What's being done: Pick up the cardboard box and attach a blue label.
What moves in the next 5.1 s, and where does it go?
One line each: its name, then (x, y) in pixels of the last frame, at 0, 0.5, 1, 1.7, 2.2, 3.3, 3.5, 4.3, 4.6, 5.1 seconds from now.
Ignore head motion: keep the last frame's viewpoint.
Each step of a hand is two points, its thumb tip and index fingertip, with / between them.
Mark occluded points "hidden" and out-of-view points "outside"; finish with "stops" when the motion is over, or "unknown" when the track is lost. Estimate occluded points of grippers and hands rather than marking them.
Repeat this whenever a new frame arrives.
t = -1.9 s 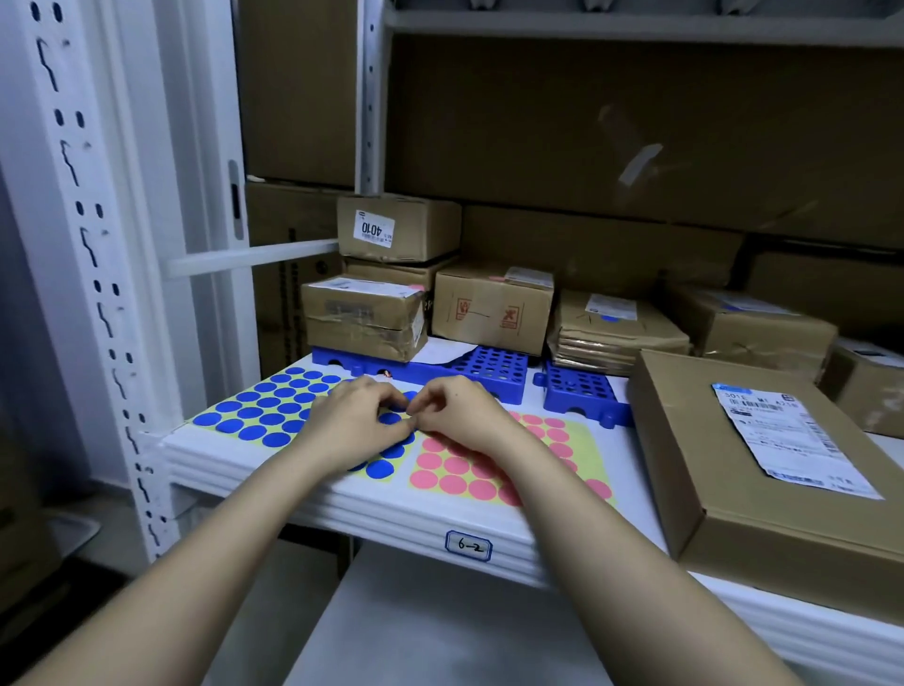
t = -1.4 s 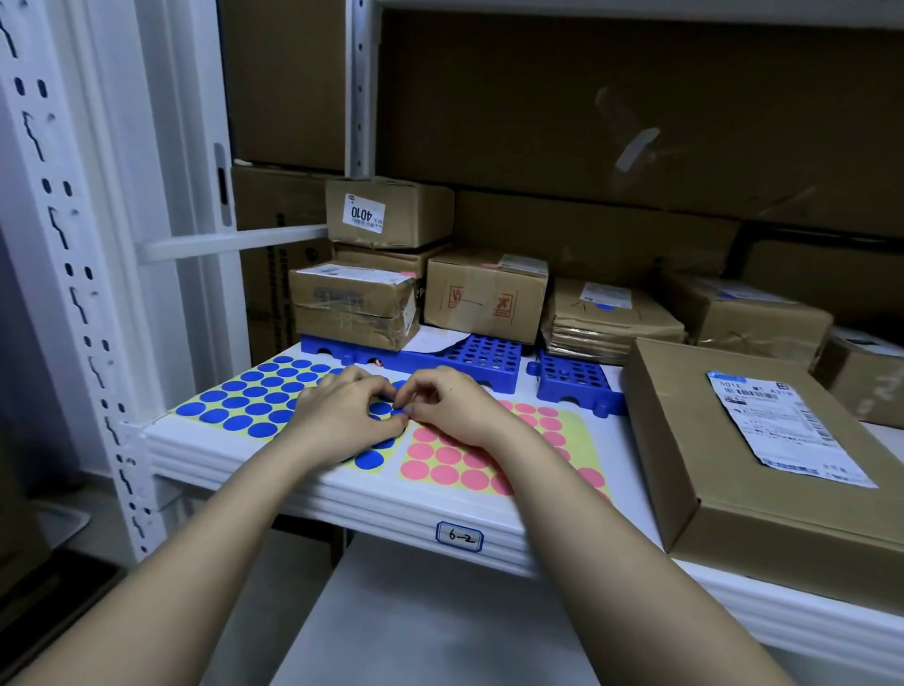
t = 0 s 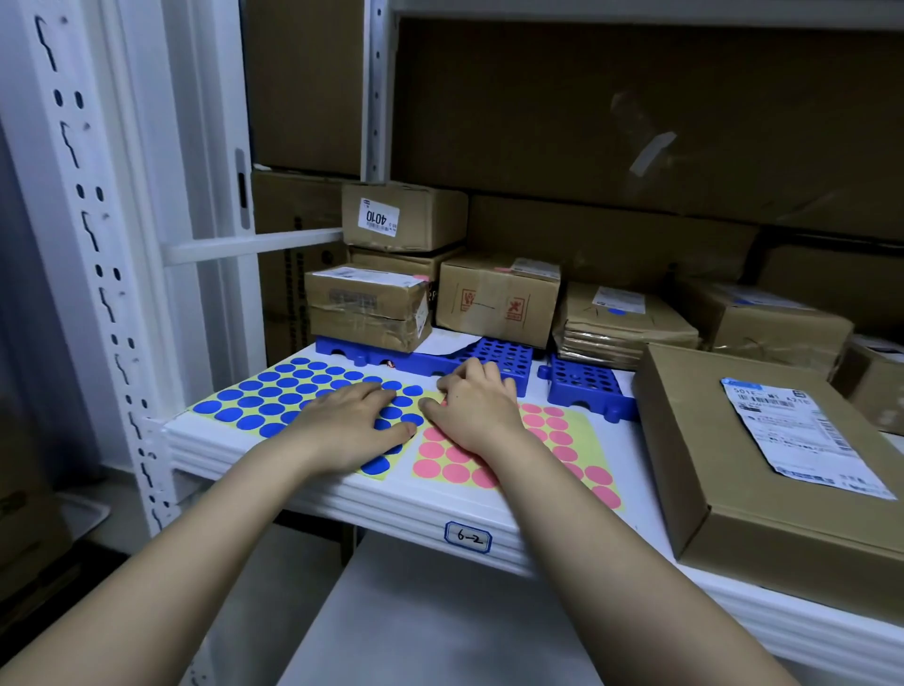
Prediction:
sheet of blue dot stickers: (301, 403) (287, 410) (288, 429) (332, 432) (356, 416) (359, 411) (355, 410) (329, 420) stops
round blue sticker: hidden hidden hidden hidden (433, 361) (435, 357) (441, 352) (444, 346) (448, 318) (579, 290)
left hand: (417, 418)/(398, 384) (408, 405)/(400, 375) (409, 393)/(408, 388) (419, 361)/(422, 352) (420, 344)/(429, 353) (419, 350)/(436, 348) (408, 352)/(424, 353) (426, 349)/(427, 351) (434, 312)/(435, 320) (570, 279)/(562, 278)
right hand: (423, 391)/(440, 378) (418, 399)/(430, 386) (412, 404)/(421, 391) (417, 367)/(422, 364) (445, 353)/(437, 344) (440, 345)/(437, 345) (444, 343)/(440, 341) (452, 347)/(450, 335) (454, 319)/(457, 309) (589, 283)/(592, 276)

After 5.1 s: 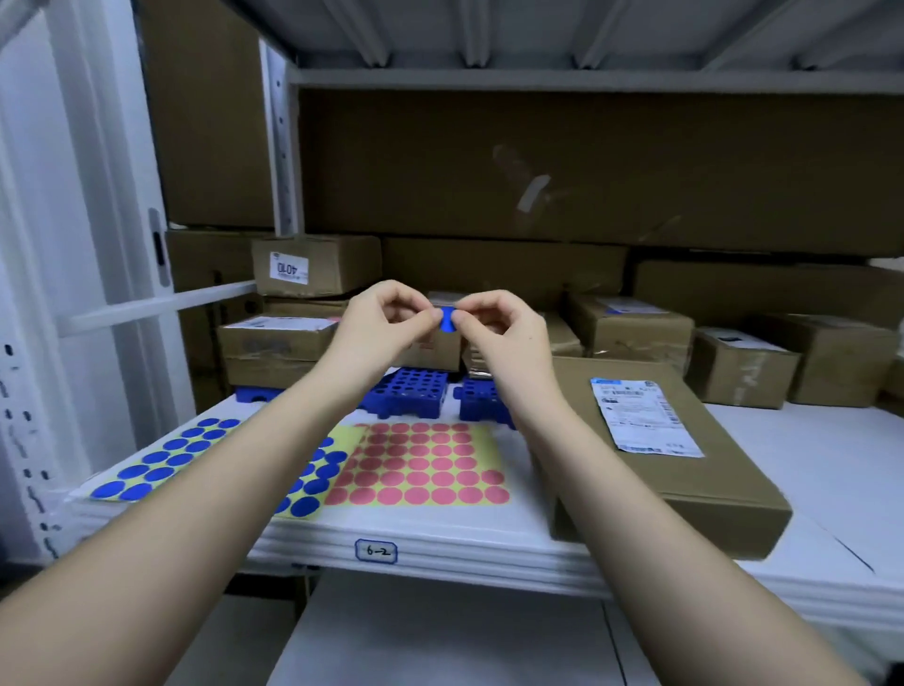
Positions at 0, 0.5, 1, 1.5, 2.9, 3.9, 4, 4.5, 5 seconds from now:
round blue sticker: (446, 320) (597, 361) (614, 448) (628, 463) (661, 474) (654, 475) (654, 475) (624, 458) (556, 376)
flat cardboard box: (657, 446) (657, 446) (657, 446) (657, 446) (657, 446) (643, 451) (646, 450) (614, 384) (554, 347)
left hand: (440, 311)/(433, 312) (592, 356)/(589, 367) (608, 434)/(609, 446) (644, 454)/(633, 459) (657, 444)/(639, 438) (590, 427)/(570, 424) (612, 428)/(583, 420) (563, 404)/(515, 355) (499, 373)/(476, 349)
right hand: (455, 313)/(455, 307) (603, 358)/(604, 350) (611, 428)/(615, 440) (620, 443)/(625, 454) (647, 447)/(661, 450) (712, 433)/(683, 447) (711, 433)/(687, 442) (692, 399)/(697, 355) (628, 353)/(623, 331)

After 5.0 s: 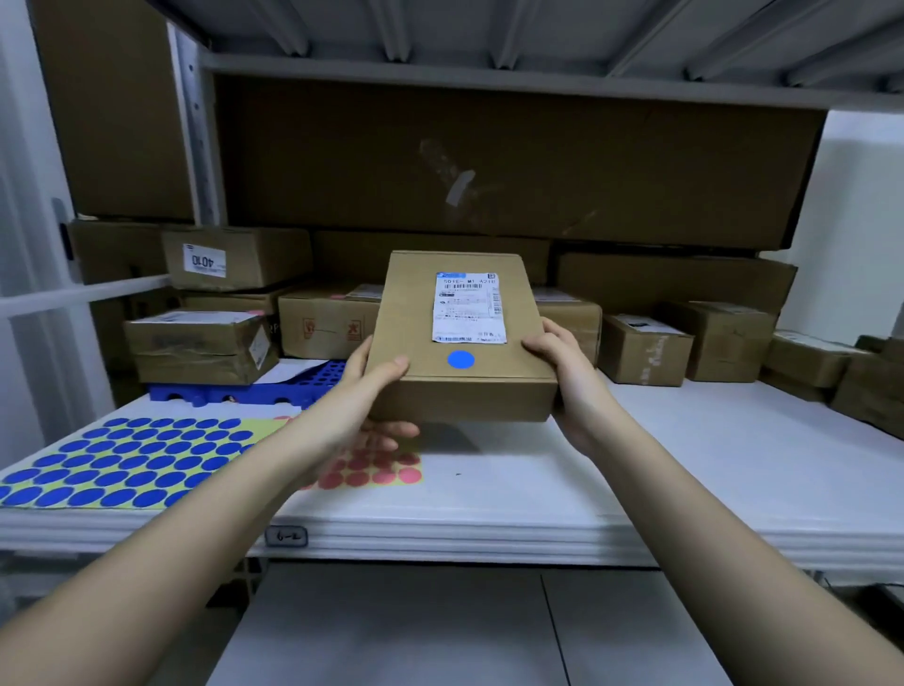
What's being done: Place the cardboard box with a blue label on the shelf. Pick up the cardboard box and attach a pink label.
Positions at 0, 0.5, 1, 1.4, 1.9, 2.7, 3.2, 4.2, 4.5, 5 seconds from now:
round blue sticker: (460, 359) (446, 296) (448, 292) (445, 296) (452, 288) stops
flat cardboard box: (460, 332) (449, 296) (452, 297) (450, 304) (451, 301) (439, 297) stops
left hand: (404, 357)/(387, 336) (398, 290)/(390, 302) (405, 285)/(397, 302) (403, 293)/(395, 308) (409, 311)/(392, 293) (419, 331)/(418, 332) (437, 325)/(442, 329) (658, 361)/(622, 329) (663, 347)/(615, 333) (675, 346)/(628, 345)
right hand: (525, 336)/(525, 316) (492, 285)/(507, 283) (469, 307)/(503, 284) (475, 312)/(506, 283) (490, 302)/(502, 280) (495, 298)/(505, 276) (541, 302)/(538, 274) (682, 359)/(717, 346) (672, 341)/(699, 343) (695, 334)/(706, 354)

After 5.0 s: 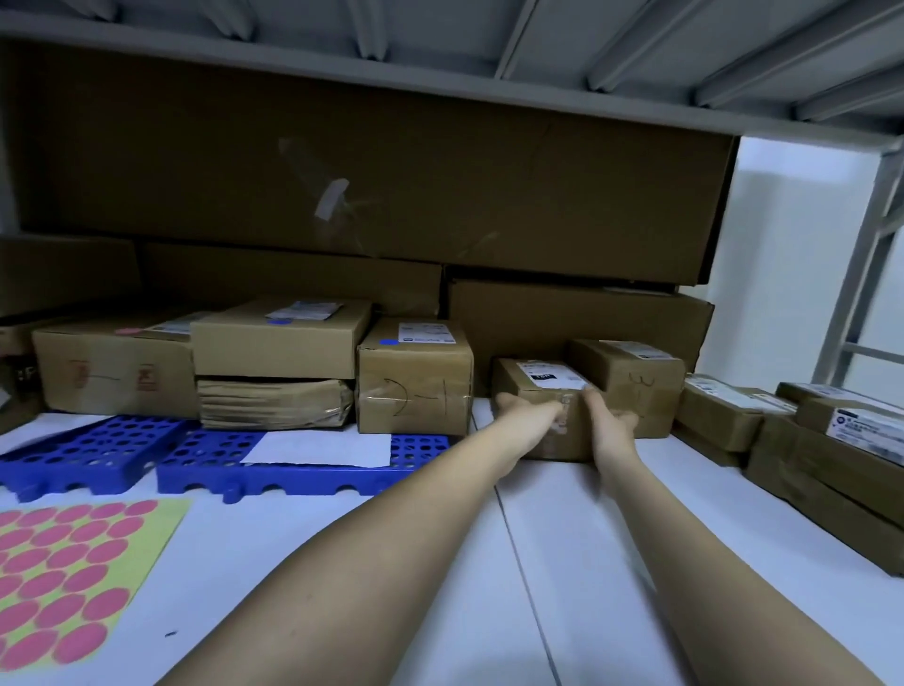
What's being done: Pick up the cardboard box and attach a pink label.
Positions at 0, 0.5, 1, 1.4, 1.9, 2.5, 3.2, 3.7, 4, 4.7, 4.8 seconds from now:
small cardboard box with 15H label: (545, 406) (577, 433) (491, 396) (289, 370) (236, 431) (224, 460) (227, 456) (218, 475) (221, 498) (273, 527) (273, 527)
left hand: (556, 406)/(508, 400) (569, 430)/(520, 416) (460, 366)/(430, 388) (223, 355)/(239, 396) (158, 471)/(133, 484) (133, 472)/(164, 488) (123, 467)/(163, 483) (110, 459)/(192, 466) (110, 459)/(196, 460) (178, 455)/(242, 500) (176, 457)/(231, 511)
right hand: (587, 388)/(605, 410) (646, 407)/(657, 433) (593, 390)/(591, 388) (327, 398)/(361, 351) (230, 465)/(294, 393) (244, 476)/(279, 402) (258, 475)/(296, 413) (257, 470)/(299, 420) (276, 460)/(303, 434) (346, 467)/(298, 486) (346, 465)/(298, 487)

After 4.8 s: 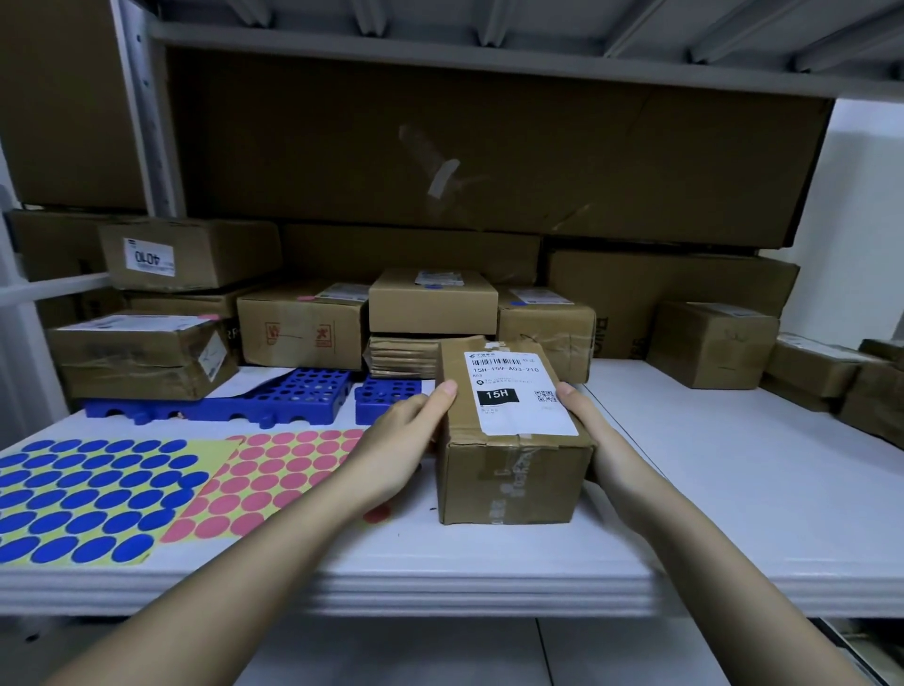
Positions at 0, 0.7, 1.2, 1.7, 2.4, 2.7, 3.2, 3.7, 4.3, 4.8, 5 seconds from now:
sheet of pink dot stickers: (268, 481) (268, 481) (268, 481) (268, 481) (268, 481) (268, 481) (268, 481) (268, 481) (270, 491) (260, 545) (259, 551)
left hand: (451, 378)/(458, 426) (346, 424)/(356, 432) (279, 480)/(294, 475) (354, 501)/(360, 471) (349, 498)/(361, 469) (346, 497)/(361, 468) (347, 498)/(358, 470) (346, 497)/(359, 471) (337, 529)/(362, 488) (341, 592)/(351, 626) (342, 582)/(357, 591)
right hand: (553, 389)/(518, 406) (592, 315)/(556, 324) (304, 431)/(287, 429) (377, 465)/(362, 459) (372, 478)/(365, 485) (369, 472)/(370, 476) (365, 477)/(361, 481) (370, 485)/(359, 491) (363, 510)/(355, 497) (364, 565)/(359, 554) (364, 576)/(358, 564)

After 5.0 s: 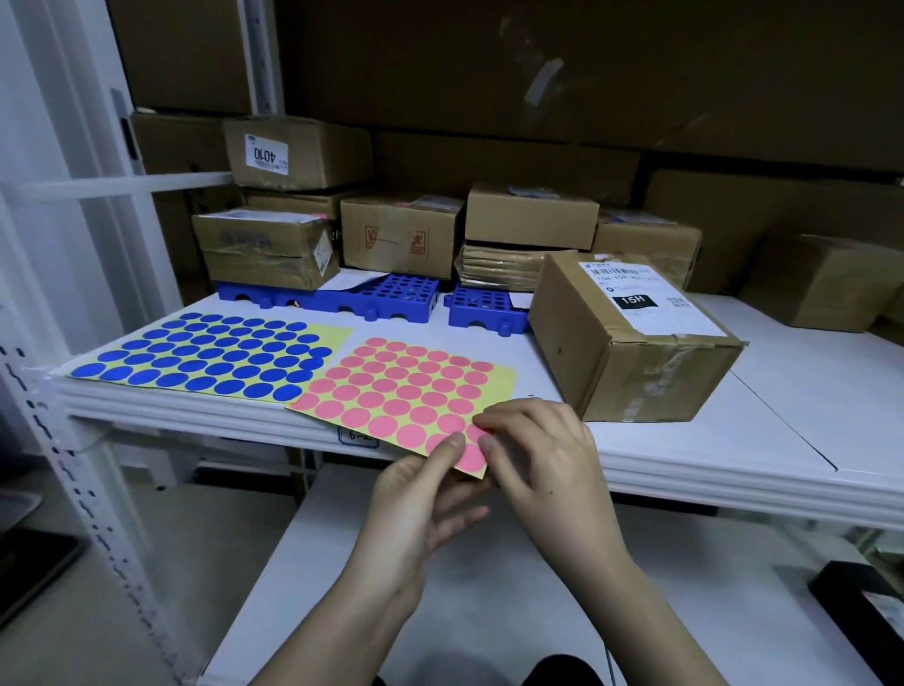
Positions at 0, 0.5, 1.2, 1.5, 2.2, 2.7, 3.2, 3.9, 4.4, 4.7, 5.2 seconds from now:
sheet of pink dot stickers: (403, 396) (414, 407) (404, 377) (405, 369) (406, 365) stops
round pink sticker: hidden (486, 438) (503, 416) (501, 415) (478, 387) (477, 365) (484, 331) (680, 291) (657, 320) (635, 324) (638, 331)
left hand: (464, 433)/(476, 442) (479, 439)/(484, 415) (486, 404)/(497, 388) (485, 402)/(490, 381) (439, 369)/(448, 361) (444, 382)/(481, 411) (465, 343)/(458, 331) (674, 280)/(668, 297) (679, 296)/(658, 311) (639, 294)/(623, 313) (636, 299)/(621, 311)
right hand: (484, 430)/(473, 425) (495, 434)/(489, 417) (514, 405)/(508, 402) (507, 407)/(503, 402) (490, 376)/(488, 381) (483, 363)/(484, 362) (492, 333)/(493, 331) (683, 286)/(695, 272) (657, 306)/(660, 314) (639, 310)/(635, 321) (632, 319)/(635, 329)

